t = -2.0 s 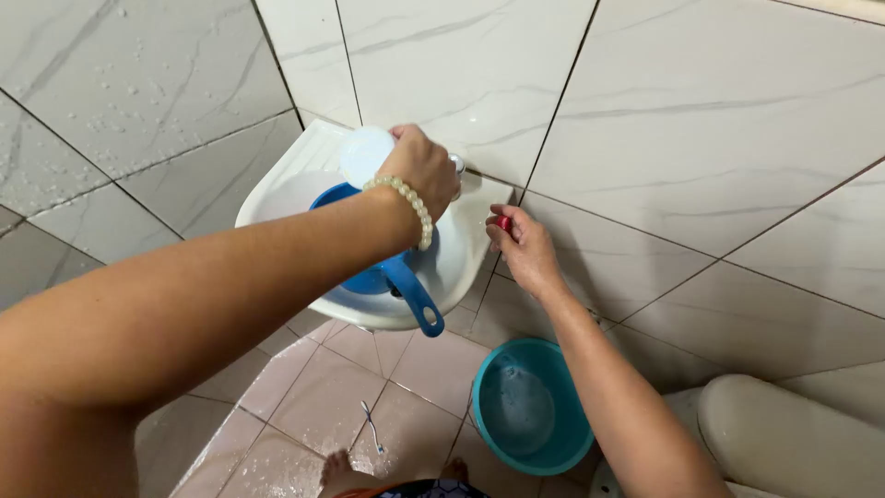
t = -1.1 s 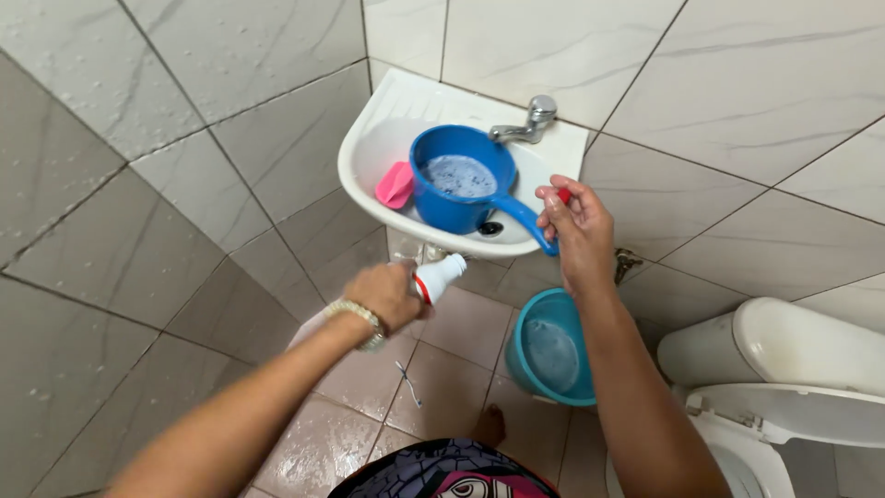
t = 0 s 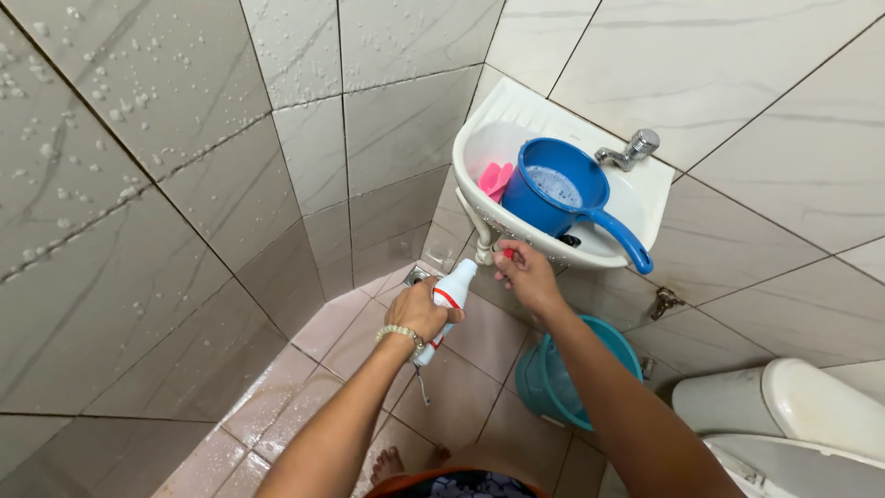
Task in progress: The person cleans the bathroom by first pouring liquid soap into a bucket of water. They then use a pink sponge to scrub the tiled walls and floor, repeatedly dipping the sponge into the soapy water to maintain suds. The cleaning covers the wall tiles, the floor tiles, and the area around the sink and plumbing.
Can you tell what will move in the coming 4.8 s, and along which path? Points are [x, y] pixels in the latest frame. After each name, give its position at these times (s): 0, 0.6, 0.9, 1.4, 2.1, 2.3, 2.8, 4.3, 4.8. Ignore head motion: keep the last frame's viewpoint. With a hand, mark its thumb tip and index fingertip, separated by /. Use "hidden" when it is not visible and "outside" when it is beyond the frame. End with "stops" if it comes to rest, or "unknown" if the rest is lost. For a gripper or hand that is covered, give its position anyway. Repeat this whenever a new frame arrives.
white soap bottle with red label: [442, 308] [379, 211] [362, 177] [333, 133] [369, 229] [363, 237] [341, 226] [679, 324] [746, 220]
small red bottle cap: [509, 253] [451, 224] [418, 215] [416, 213] [427, 249] [429, 257] [428, 255] [700, 318] [751, 252]
left hand: [462, 317]/[442, 291] [403, 242]/[408, 225] [397, 211]/[403, 197] [390, 151]/[393, 153] [404, 250]/[405, 253] [392, 257]/[393, 257] [373, 243]/[372, 246] [653, 301]/[637, 304] [681, 218]/[671, 227]
right hand: [497, 256]/[498, 246] [462, 242]/[467, 234] [441, 236]/[448, 231] [443, 237]/[452, 233] [445, 271]/[456, 267] [445, 278]/[456, 274] [443, 278]/[454, 274] [659, 317]/[662, 309] [700, 272]/[698, 262]

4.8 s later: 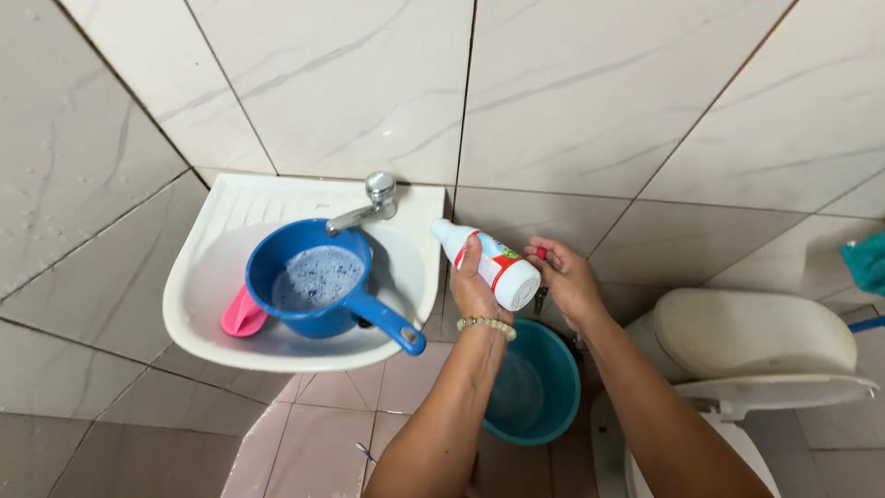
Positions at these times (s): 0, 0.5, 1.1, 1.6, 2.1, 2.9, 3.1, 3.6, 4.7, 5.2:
white soap bottle with red label: [489, 266] [643, 256] [728, 243] [749, 241] [787, 254] hidden hidden hidden hidden hidden
small red bottle cap: [541, 253] [685, 222] [794, 212] [797, 222] [825, 238] hidden hidden hidden hidden hidden
blue plastic water dipper: [312, 277] [312, 277] [312, 277] [312, 277] [312, 277] [316, 255] [298, 254] [271, 242] stops
pink scrub brush: [245, 313] [245, 313] [245, 313] [245, 313] [245, 313] [231, 254] [235, 198] [290, 214] outside outside
left hand: [470, 239]/[476, 239] [647, 280]/[618, 253] [703, 279]/[708, 243] [701, 289]/[709, 237] [545, 233]/[550, 208] [239, 267]/[215, 249] [253, 213]/[208, 199] [297, 228]/[298, 210] outside outside
right hand: [533, 258]/[531, 243] [655, 243]/[653, 228] [733, 252]/[733, 226] [740, 266]/[752, 225] [559, 230]/[553, 197] [360, 280]/[370, 300] [347, 274]/[361, 298] [345, 217]/[364, 231] [291, 75]/outside [254, 111]/[232, 8]

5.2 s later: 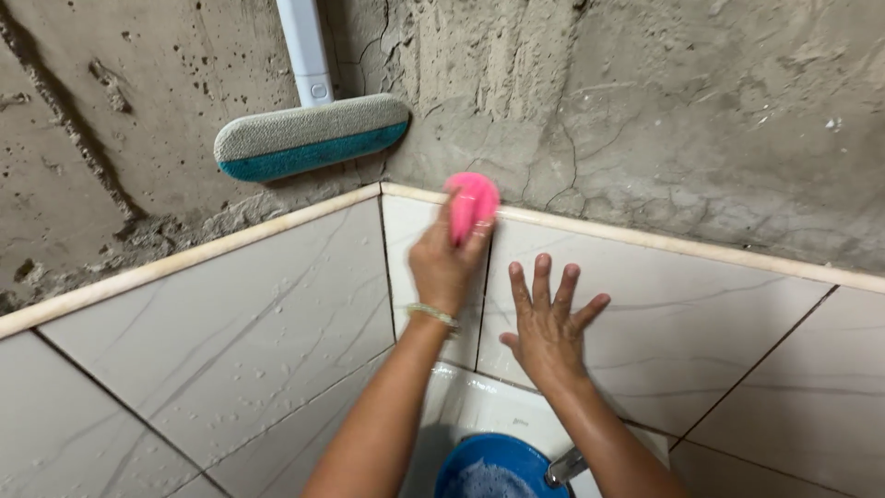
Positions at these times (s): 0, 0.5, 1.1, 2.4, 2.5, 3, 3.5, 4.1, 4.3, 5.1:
pink scrub brush: [470, 208] [409, 219] [556, 222] [442, 279] [428, 251] [446, 264] [568, 230] [699, 401] [742, 294] [546, 450]
left hand: [489, 223]/[454, 190] [441, 204]/[399, 197] [583, 241]/[538, 221] [458, 271]/[424, 272] [443, 250]/[416, 251] [479, 271]/[444, 267] [575, 272]/[581, 244] [700, 409]/[746, 400] [706, 325]/[760, 302] [555, 480]/[546, 444]
right hand: [502, 339]/[515, 269] [543, 370]/[564, 303] [609, 417]/[593, 361] [539, 374]/[520, 316] [538, 375]/[520, 318] [548, 385]/[537, 330] [663, 363]/[660, 323] [810, 387]/[843, 351] [820, 391]/[847, 352] outside

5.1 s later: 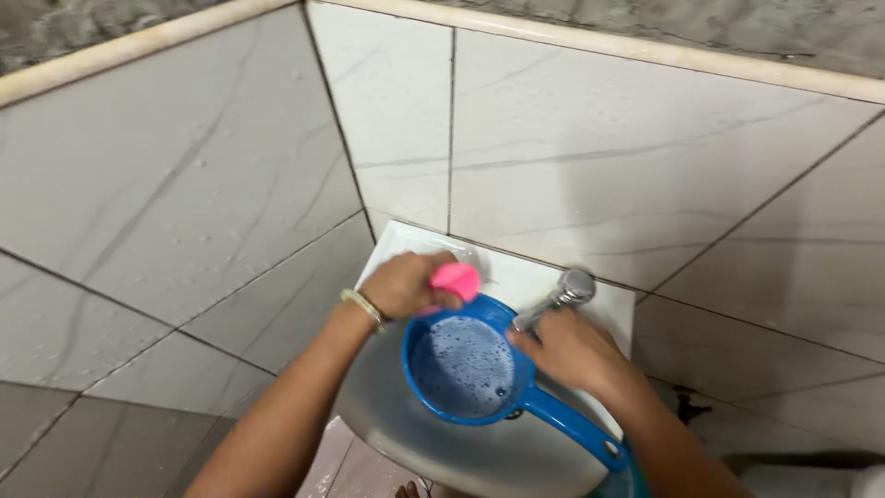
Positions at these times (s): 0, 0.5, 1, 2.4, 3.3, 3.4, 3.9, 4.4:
blue plastic water dipper: [467, 361] [420, 357] [239, 397] [95, 470] outside outside outside outside
pink scrub brush: [449, 285] [444, 363] [298, 350] outside outside hidden hidden outside
left hand: [457, 308]/[454, 277] [424, 384]/[436, 360] [281, 372]/[275, 368] outside unknown
right hand: [513, 338]/[547, 350] [461, 398]/[461, 420] [308, 408]/[328, 418] [165, 456]/[197, 462] outside outside outside outside

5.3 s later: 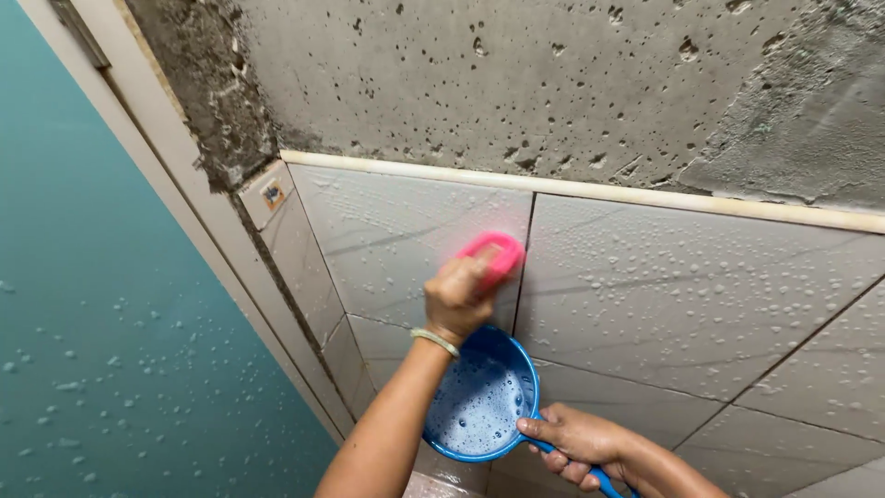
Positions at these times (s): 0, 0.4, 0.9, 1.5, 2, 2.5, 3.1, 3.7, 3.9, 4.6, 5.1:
blue plastic water dipper: [476, 396] [479, 392] [496, 413] [517, 436] [523, 449] [528, 451] [547, 451] [554, 471] [548, 472] outside outside
pink scrub brush: [488, 260] [391, 253] [517, 424] [555, 353] [578, 361] [574, 357] [599, 316] [656, 352] [644, 360] [703, 290] [683, 225]
left hand: [483, 261]/[471, 237] [414, 249]/[378, 246] [510, 444]/[513, 414] [563, 368]/[606, 359] [584, 376]/[635, 368] [574, 371]/[619, 359] [594, 349]/[637, 330] [656, 364]/[716, 351] [644, 375]/[703, 368] [694, 300]/[769, 295] [670, 268]/[735, 254]
right hand: [520, 420]/[541, 447] [521, 422]/[542, 445] [537, 455]/[556, 474] [553, 478]/[569, 494] [559, 490]/outside outside outside outside outside outside [563, 386]/[545, 368]

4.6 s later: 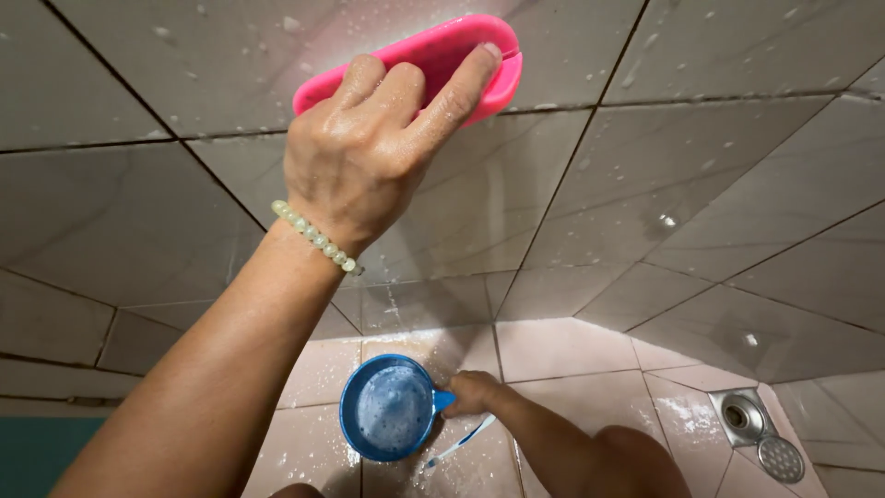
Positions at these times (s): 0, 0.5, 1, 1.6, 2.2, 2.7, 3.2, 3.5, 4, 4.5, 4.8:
blue plastic water dipper: [389, 407] [357, 415] [357, 415] [357, 415] hidden hidden hidden hidden hidden hidden hidden
pink scrub brush: [412, 75] outside [372, 76] [360, 156] [382, 76] [207, 85] [120, 156] outside outside outside outside
left hand: [418, 97]/[482, 52] [401, 65]/[460, 13] outside [374, 159]/[416, 133] [411, 87]/[438, 42] [238, 89]/[222, 75] [128, 148]/[131, 128] outside outside outside outside
right hand: [450, 414]/[457, 404] [395, 257]/[369, 246] [403, 238]/[360, 228] [466, 24]/outside [535, 3]/outside outside outside [181, 29]/outside [169, 71]/outside [176, 84]/outside [163, 94]/outside

